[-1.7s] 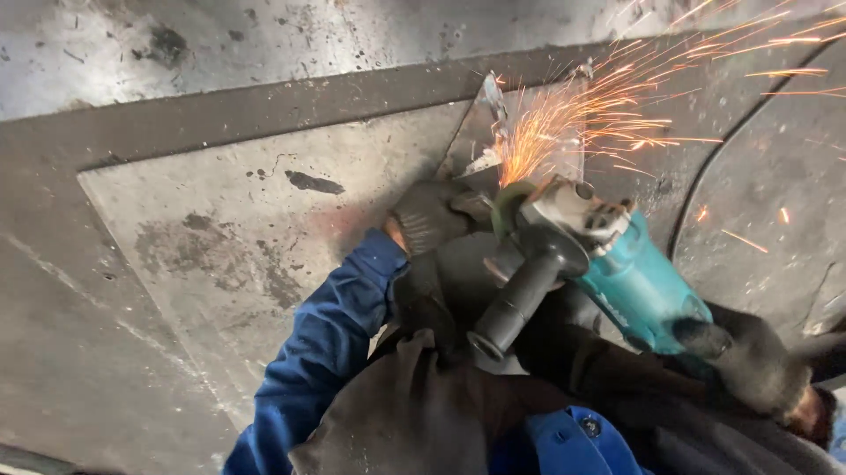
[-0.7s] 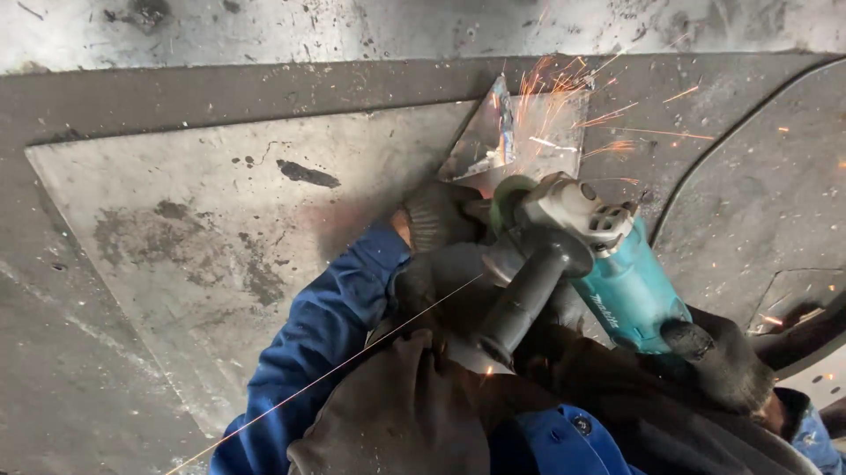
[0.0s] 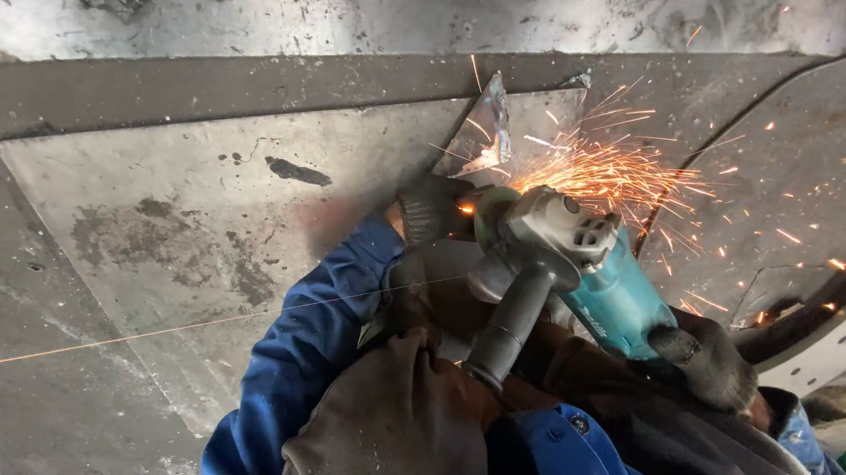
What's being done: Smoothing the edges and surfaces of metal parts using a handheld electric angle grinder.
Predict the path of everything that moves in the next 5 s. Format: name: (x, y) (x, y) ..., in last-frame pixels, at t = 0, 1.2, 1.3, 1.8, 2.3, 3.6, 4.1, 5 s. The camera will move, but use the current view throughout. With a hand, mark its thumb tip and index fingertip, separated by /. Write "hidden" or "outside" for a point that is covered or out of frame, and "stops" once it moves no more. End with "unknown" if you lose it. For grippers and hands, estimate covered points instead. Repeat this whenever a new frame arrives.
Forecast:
teal angle grinder: (598, 273) (618, 280) (615, 279) (615, 273) (611, 274) (643, 282) (633, 287) (642, 279)
tapered four-sided steel plate: (465, 214) (487, 207) (486, 208) (485, 211) (478, 215) (491, 197) (486, 194) (496, 207)
left hand: (478, 226)/(480, 206) (480, 218)/(475, 199) (481, 220)/(474, 203) (480, 227)/(479, 202) (478, 221)/(483, 204) (474, 209)/(477, 192) (473, 208)/(477, 189) (482, 217)/(487, 196)
right hand: (661, 337)/(643, 322) (679, 342)/(652, 332) (676, 342)/(653, 330) (678, 337)/(649, 334) (676, 338)/(648, 335) (698, 347)/(671, 362) (689, 355)/(667, 365) (774, 350)/(748, 368)

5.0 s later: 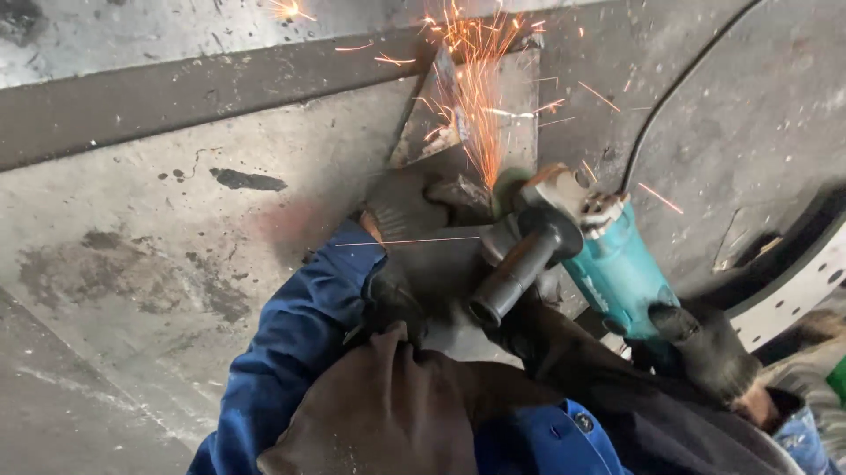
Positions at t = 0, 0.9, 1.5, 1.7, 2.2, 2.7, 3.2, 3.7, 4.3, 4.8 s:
teal angle grinder: (608, 256) (602, 265) (594, 267) (595, 276) (594, 270) (592, 263) (617, 270) (598, 278) (599, 276) (609, 262)
tapered four-sided steel plate: (459, 199) (456, 203) (456, 205) (461, 207) (457, 199) (460, 200) (455, 190) (453, 195) (453, 191) (444, 189)
left hand: (445, 211)/(448, 189) (456, 220)/(447, 194) (458, 218)/(449, 195) (454, 216)/(447, 196) (447, 212)/(444, 191) (451, 215)/(451, 188) (449, 195)/(446, 175) (443, 205)/(444, 186) (438, 196)/(437, 179) (430, 196)/(431, 176)
right hand: (732, 316)/(709, 333) (683, 333)/(665, 340) (652, 334)/(638, 332) (653, 329)/(638, 336) (676, 339)/(659, 353) (697, 329)/(679, 343) (662, 341)/(649, 351) (650, 344)/(638, 344) (652, 340)/(638, 348) (657, 336)/(644, 326)

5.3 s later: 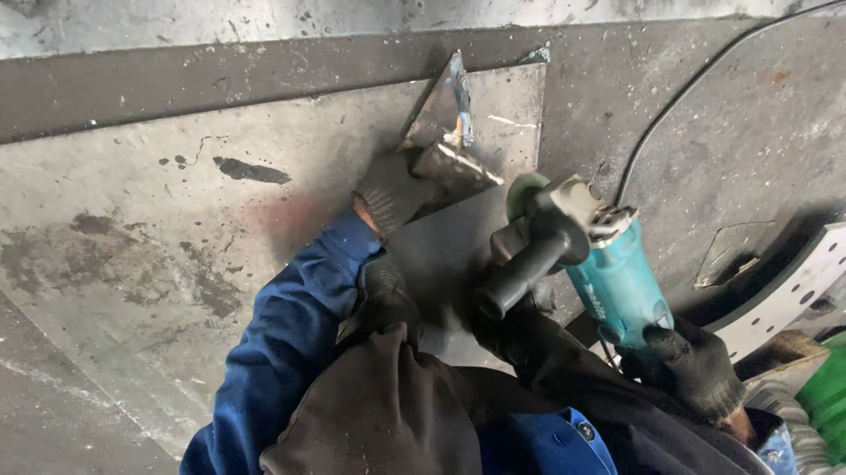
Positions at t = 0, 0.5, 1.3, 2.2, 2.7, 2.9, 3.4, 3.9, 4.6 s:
teal angle grinder: (608, 264) (585, 250) (601, 215) (617, 203) (611, 190) (611, 182) (604, 185) (599, 186) (613, 181)
tapered four-sided steel plate: (449, 177) (441, 153) (238, 105) stops
triangular steel plate: (443, 110) (443, 110) (443, 110) (426, 153) (418, 203) (414, 193) (409, 189) (431, 193) (446, 191)
left hand: (436, 184)/(433, 165) (425, 156)/(428, 142) (460, 182)/(441, 103) (428, 173)/(413, 139) (416, 210)/(411, 184) (404, 193)/(403, 163) (396, 177)/(400, 156) (424, 183)/(435, 162) (456, 210)/(459, 186)
right hand: (652, 335)/(644, 331) (645, 322)/(631, 320) (628, 297)/(626, 275) (609, 262)/(617, 239) (592, 249)/(601, 232) (592, 243)/(597, 228) (587, 245)/(584, 240) (584, 247)/(584, 238) (597, 241)/(595, 231)

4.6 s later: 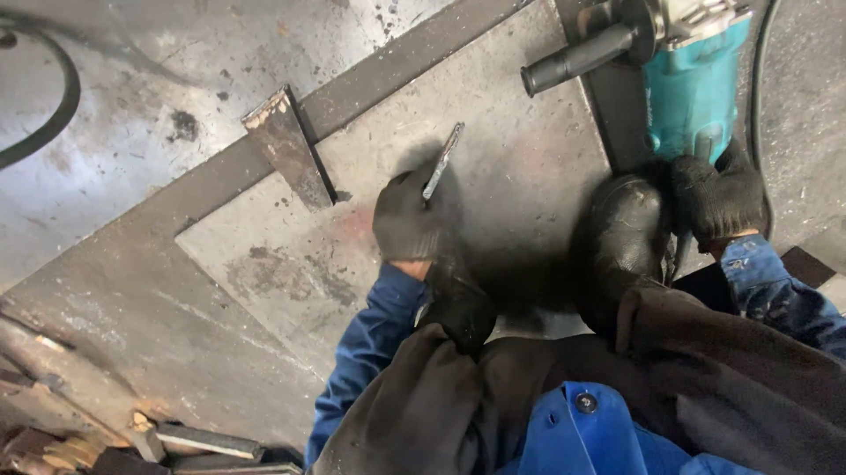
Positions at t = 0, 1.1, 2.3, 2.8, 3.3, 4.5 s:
teal angle grinder: (691, 71) (689, 85) (682, 78) (679, 78) (680, 92) (677, 103)
tapered four-sided steel plate: (290, 146) (290, 146) (290, 146) (290, 146) (282, 144) (371, 176)
triangular steel plate: (443, 165) (458, 154) (469, 173) (469, 182) (473, 188) (462, 168)
left hand: (437, 183)/(432, 160) (463, 179)/(445, 145) (463, 168)/(446, 137) (432, 149)/(410, 126) (325, 181)/(279, 164) (436, 192)/(421, 174)
right hand: (681, 159)/(685, 144) (677, 182)/(686, 154) (668, 175)/(679, 138) (676, 175)/(688, 160) (676, 181)/(684, 167) (684, 172)/(741, 132)

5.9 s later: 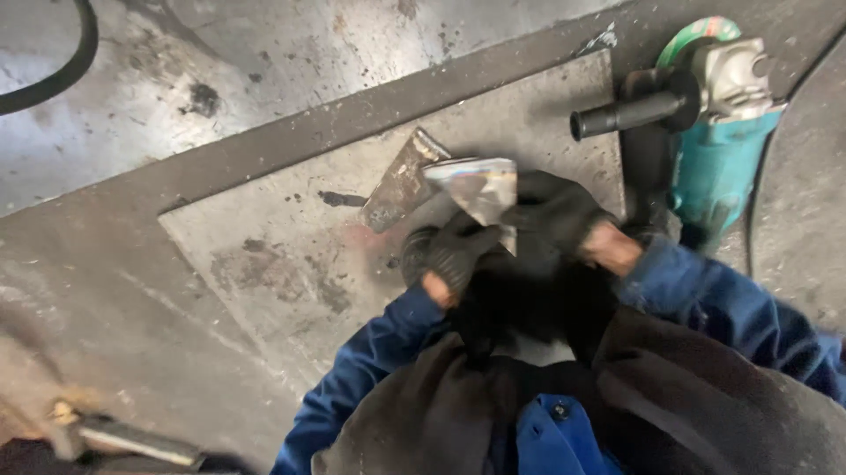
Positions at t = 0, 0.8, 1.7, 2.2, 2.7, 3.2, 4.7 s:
teal angle grinder: (723, 148) (723, 148) (727, 144) (747, 135) (724, 139) (751, 122) (734, 123)
tapered four-sided steel plate: (403, 179) (403, 179) (403, 179) (403, 179) (403, 179) (403, 179) (425, 192)
triangular steel plate: (481, 189) (447, 188) (438, 197) (438, 197) (438, 197) (439, 190) (435, 203)
left hand: (497, 231)/(498, 216) (459, 236)/(461, 221) (498, 240)/(500, 223) (577, 228)/(578, 219) (469, 225)/(472, 215) (413, 223)/(408, 215) (396, 210)/(390, 184)
right hand: (505, 207)/(504, 179) (477, 243)/(484, 227) (682, 229)/(698, 186) (692, 218)/(722, 196) (657, 209)/(694, 180) (651, 237)/(681, 215) (692, 198)/(726, 168)

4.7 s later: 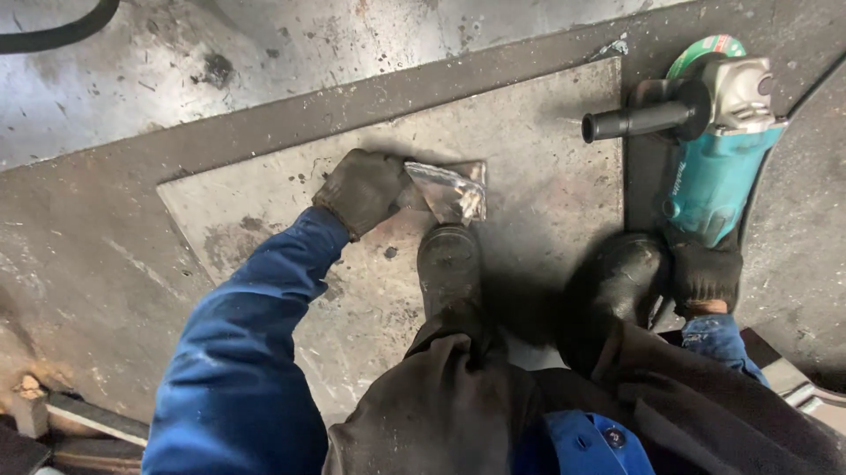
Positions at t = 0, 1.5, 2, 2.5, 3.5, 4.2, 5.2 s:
teal angle grinder: (718, 161) (592, 185) (501, 220) (514, 218) (626, 164) stops
tapered four-sided steel plate: (426, 187) (317, 242) stops
left hand: (396, 201)/(394, 174) (459, 255)/(423, 217) (453, 266)/(439, 250) (474, 268)/(446, 260) (462, 288)/(440, 283) (462, 294)/(434, 288) (457, 286)/(438, 282)
right hand: (670, 224)/(699, 202) (729, 189)/(716, 219) unknown

